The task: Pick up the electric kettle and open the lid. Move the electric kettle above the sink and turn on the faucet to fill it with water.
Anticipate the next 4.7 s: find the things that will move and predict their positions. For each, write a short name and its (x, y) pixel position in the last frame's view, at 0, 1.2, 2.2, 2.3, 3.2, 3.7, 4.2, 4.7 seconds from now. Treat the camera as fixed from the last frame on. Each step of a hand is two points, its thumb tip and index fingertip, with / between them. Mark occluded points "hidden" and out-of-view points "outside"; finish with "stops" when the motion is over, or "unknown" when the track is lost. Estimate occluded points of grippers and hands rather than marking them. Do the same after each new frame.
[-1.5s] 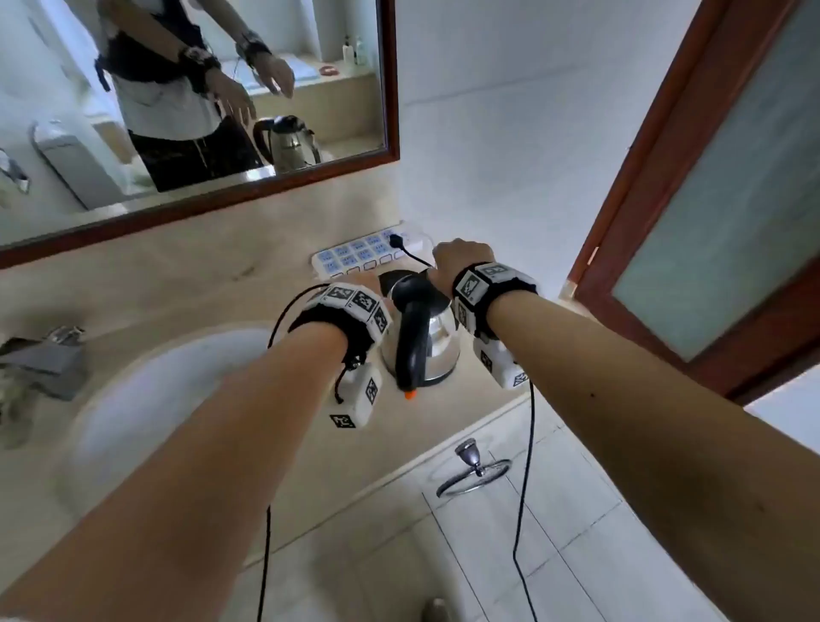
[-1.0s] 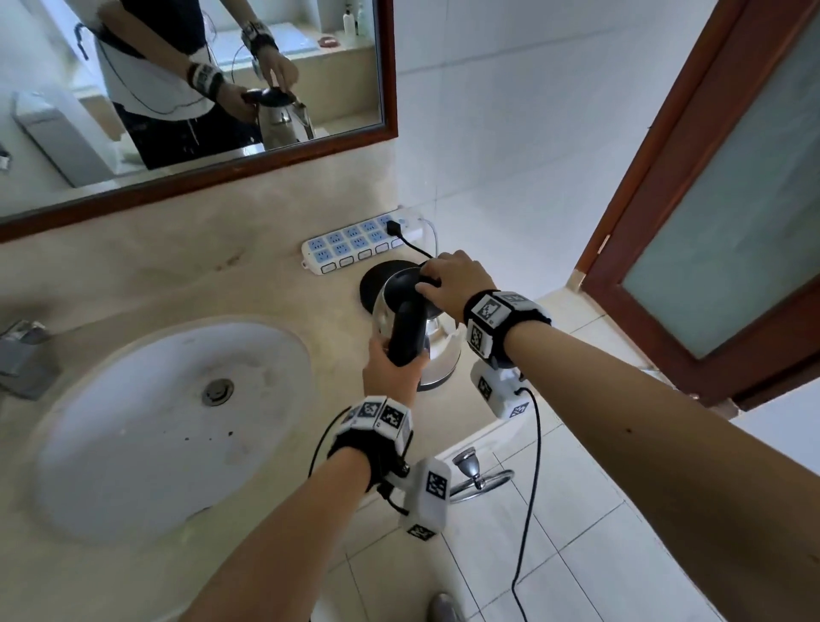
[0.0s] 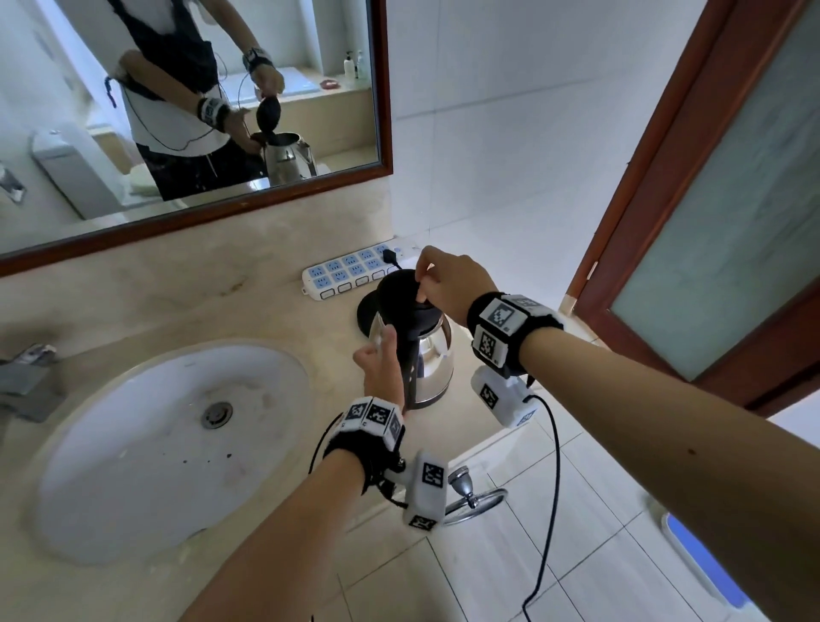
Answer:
stainless steel electric kettle with black handle and lid: (416, 349) (405, 355) (53, 455) (59, 448) (60, 414) stops
left hand: (393, 328)/(384, 348) (387, 294)/(363, 342) outside/(44, 456) (6, 440)/(54, 452) (3, 411)/(44, 423) outside/(39, 426) outside/(42, 432) outside/(50, 424)
right hand: (429, 280)/(416, 280) (403, 256)/(397, 257) (39, 341)/(54, 335) (47, 342)/(64, 334) (59, 335)/(66, 337) stops

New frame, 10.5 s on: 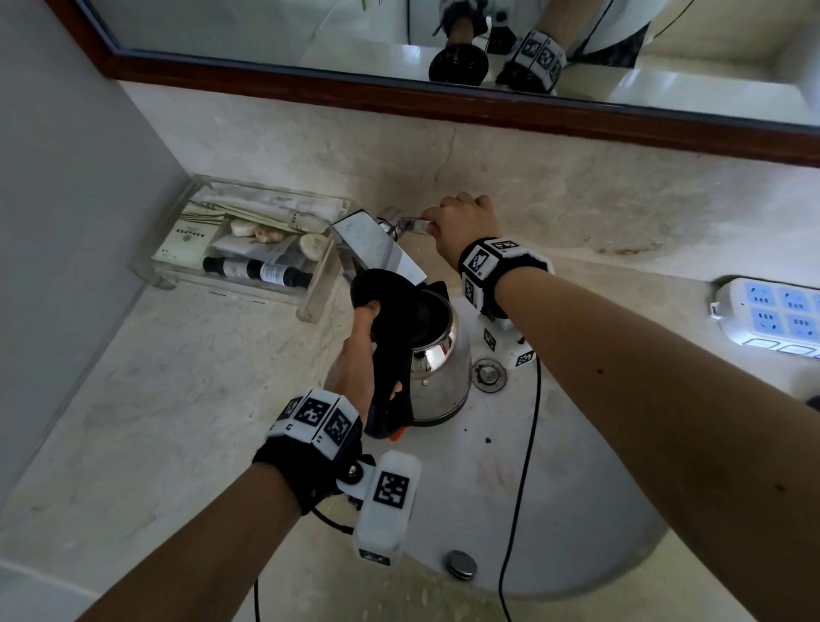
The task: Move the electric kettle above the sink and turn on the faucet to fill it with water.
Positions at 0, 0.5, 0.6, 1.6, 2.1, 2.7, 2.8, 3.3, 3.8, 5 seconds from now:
left hand: (380, 304)/(403, 356) (378, 302)/(394, 351) (377, 301)/(394, 347) (373, 298)/(398, 350) (375, 296)/(404, 343) (370, 294)/(394, 325) stops

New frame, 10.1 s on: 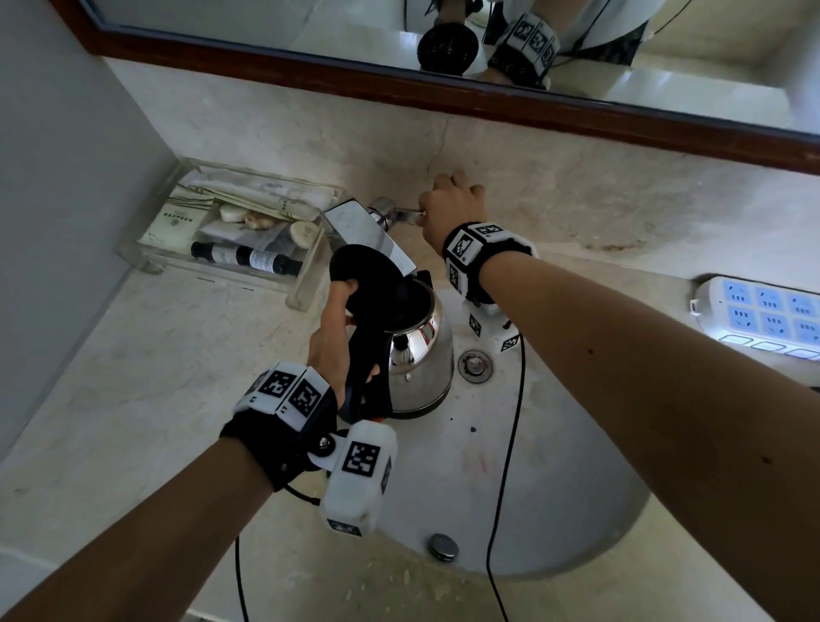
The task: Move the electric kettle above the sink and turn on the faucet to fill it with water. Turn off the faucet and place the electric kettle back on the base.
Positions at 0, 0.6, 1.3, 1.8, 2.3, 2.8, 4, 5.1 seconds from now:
stainless steel electric kettle with black handle and lid: (401, 348) (403, 349) (402, 358) (417, 392) (598, 479) outside outside outside
left hand: (355, 276)/(374, 308) (357, 280)/(374, 306) (355, 288)/(371, 318) (383, 324)/(396, 360) (594, 373)/(581, 404) outside outside outside
right hand: (423, 214)/(426, 203) (407, 222)/(415, 211) (419, 230)/(418, 218) (449, 250)/(442, 236) (705, 271)/(678, 244) outside outside outside

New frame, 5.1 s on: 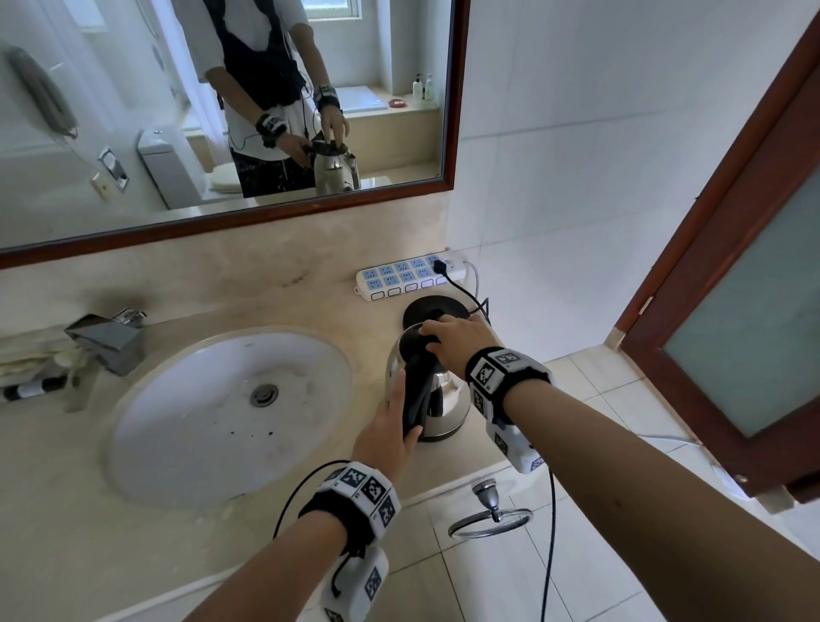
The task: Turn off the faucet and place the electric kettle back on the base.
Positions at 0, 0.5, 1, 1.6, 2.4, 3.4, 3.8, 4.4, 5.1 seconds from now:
stainless steel electric kettle with black handle and lid: (428, 382) (428, 384) (427, 373) (437, 297) (440, 280) stops
left hand: (417, 423)/(401, 366) (422, 402)/(404, 385) (435, 390)/(425, 405) (439, 298)/(430, 309) (442, 278)/(435, 287) (442, 287)/(434, 302) (436, 293)/(430, 307) (436, 292)/(431, 305) (429, 313)/(414, 286)
right hand: (430, 336)/(419, 325) (435, 343)/(417, 322) (422, 339)/(421, 319) (436, 257)/(433, 244) (436, 235)/(438, 234) (452, 267)/(460, 255) (435, 359)/(425, 351) (437, 354)/(417, 343) (445, 358)/(435, 353)

